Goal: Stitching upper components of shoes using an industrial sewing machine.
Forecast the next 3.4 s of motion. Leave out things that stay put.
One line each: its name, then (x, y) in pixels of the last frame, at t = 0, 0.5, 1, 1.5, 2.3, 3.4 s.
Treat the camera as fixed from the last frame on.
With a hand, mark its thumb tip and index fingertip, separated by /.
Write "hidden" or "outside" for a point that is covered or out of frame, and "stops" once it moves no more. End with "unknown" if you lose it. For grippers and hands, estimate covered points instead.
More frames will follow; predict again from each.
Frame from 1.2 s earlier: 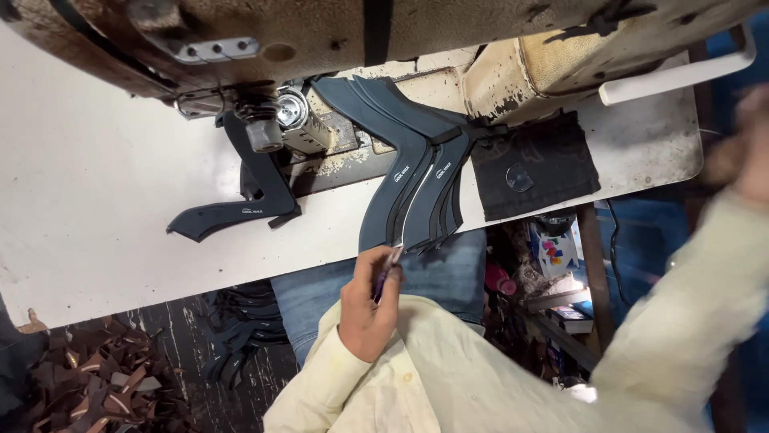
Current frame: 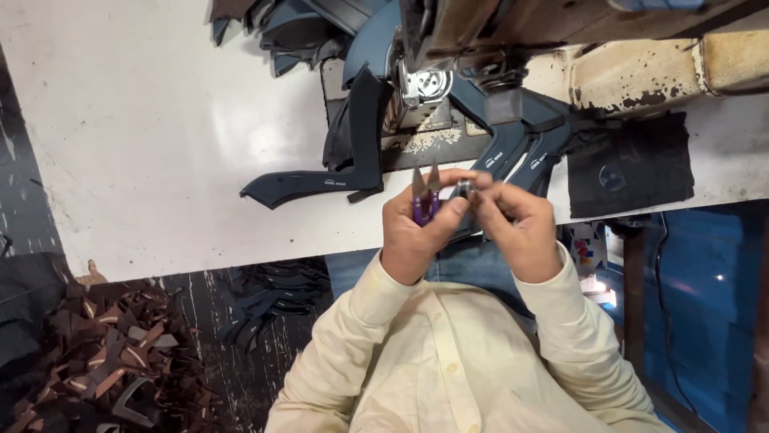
purple thread snips: (424, 198) (398, 172) (415, 150) (388, 162) (385, 211) (419, 227)
small metal bobbin: (465, 189) hidden hidden hidden (423, 68) (423, 68)
left hand: (463, 205)/(471, 175) (427, 158)/(429, 123) (429, 133)/(429, 101) (411, 138)/(417, 120) (400, 202)/(410, 183) (454, 210)/(444, 200)
right hand: (483, 197)/(479, 203) (466, 125)/(469, 128) (443, 75)/(448, 50) (477, 73)/(479, 97) (405, 145)/(373, 111) (645, 145)/(649, 125)

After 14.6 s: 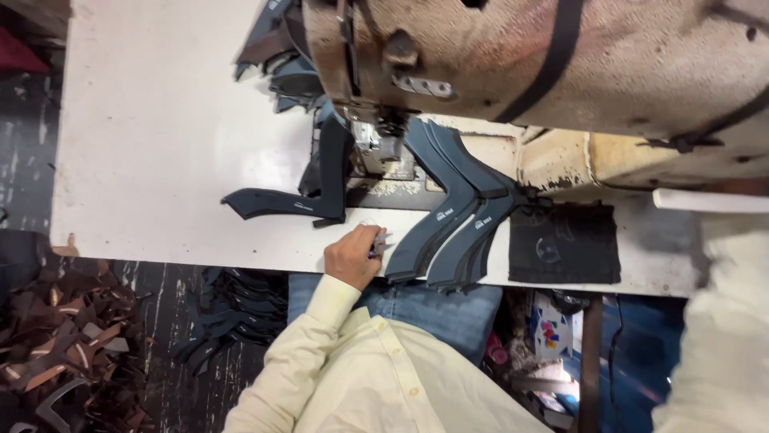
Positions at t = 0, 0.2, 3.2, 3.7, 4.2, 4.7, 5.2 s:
purple thread snips: (377, 247) (377, 243) (383, 246) (388, 285) (337, 323) (314, 345) (404, 398)
left hand: (377, 247)/(380, 234) (377, 244)/(378, 233) (384, 247)/(388, 233) (384, 279)/(399, 257) (355, 321)/(327, 335) (329, 342)/(306, 359) (419, 387)/(398, 388)

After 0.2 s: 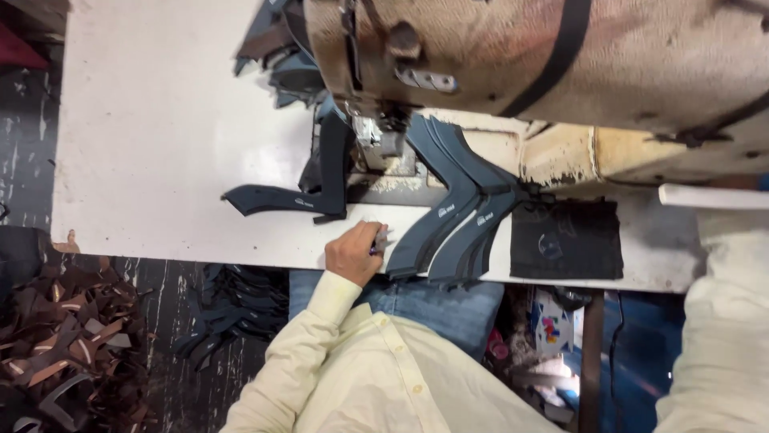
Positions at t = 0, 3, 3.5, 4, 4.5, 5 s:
purple thread snips: (379, 243) (385, 246) (390, 285) (338, 323) (316, 344) (406, 398)
left hand: (379, 244)/(381, 233) (386, 247)/(390, 233) (386, 279)/(401, 257) (357, 321)/(329, 334) (331, 342)/(308, 358) (421, 388)/(400, 388)

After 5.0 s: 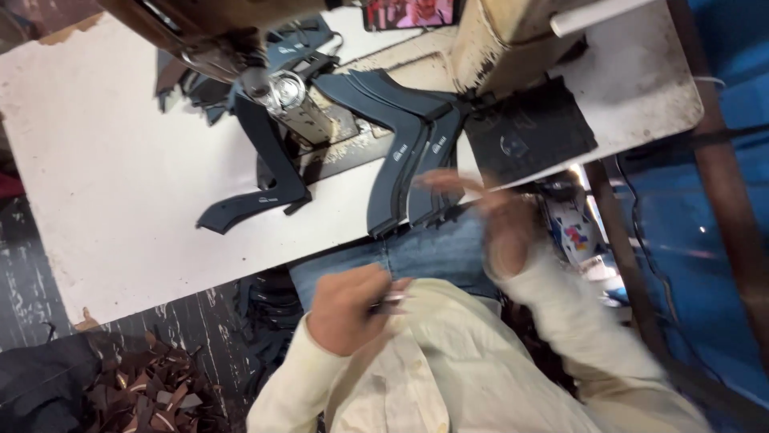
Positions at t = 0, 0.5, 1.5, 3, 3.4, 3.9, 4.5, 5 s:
purple thread snips: (387, 301) (428, 233) (507, 104) (466, 99) stops
rounded metal bobbin cover plate: (513, 146) (513, 146) hidden (501, 106) (376, 107) (310, 93) (301, 87) (274, 83)
left hand: (389, 280)/(367, 286) (502, 283)/(503, 269) (488, 137)/(490, 96) (310, 265)/(322, 286) stops
right hand: (466, 224)/(434, 198) (562, 235)/(528, 207) (524, 148)/(532, 134) (486, 108)/(499, 105) (362, 112)/(363, 106) (328, 62)/(326, 64) (310, 68)/(311, 70) (294, 81)/(307, 118)

